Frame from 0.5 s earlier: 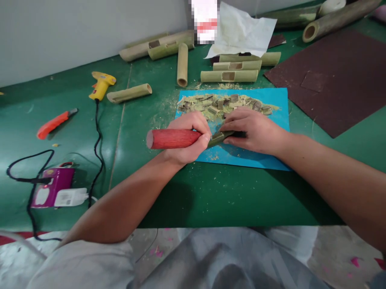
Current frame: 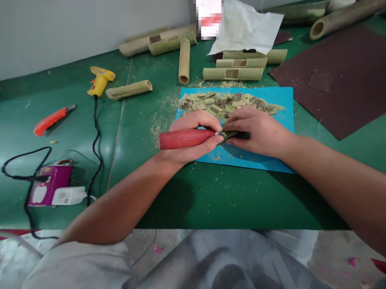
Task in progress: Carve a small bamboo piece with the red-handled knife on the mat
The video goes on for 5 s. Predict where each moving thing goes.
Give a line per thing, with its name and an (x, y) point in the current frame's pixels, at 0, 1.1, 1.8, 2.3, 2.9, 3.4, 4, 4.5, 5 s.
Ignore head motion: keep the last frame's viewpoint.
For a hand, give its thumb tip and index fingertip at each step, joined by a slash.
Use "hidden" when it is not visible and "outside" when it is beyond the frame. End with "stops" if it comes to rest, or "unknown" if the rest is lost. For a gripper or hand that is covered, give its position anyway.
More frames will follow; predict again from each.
red-handled carving knife: (189, 139) (179, 137) (190, 143) (177, 144) (250, 202) (264, 204) (280, 206) (284, 213) (282, 225)
left hand: (224, 138)/(219, 134) (215, 135)/(211, 133) (224, 141)/(222, 140) (214, 138)/(210, 146) (267, 168)/(251, 171) unknown
right hand: (227, 138)/(221, 136) (227, 139)/(221, 135) (227, 140)/(222, 137) (227, 140)/(223, 137) (224, 110)/(219, 119) (90, 147)/(137, 164) (106, 113)/(151, 153) (136, 117)/(154, 149) unknown

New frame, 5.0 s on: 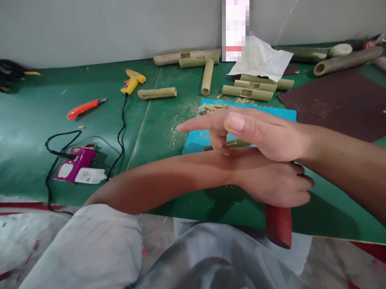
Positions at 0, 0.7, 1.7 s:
red-handled carving knife: (278, 222) (284, 234) (291, 246)
left hand: (297, 187)/(276, 191) (298, 199)/(280, 202) (308, 206)/(286, 211)
right hand: (211, 115)/(178, 136) (208, 128)/(174, 131) (220, 97)/(193, 138)

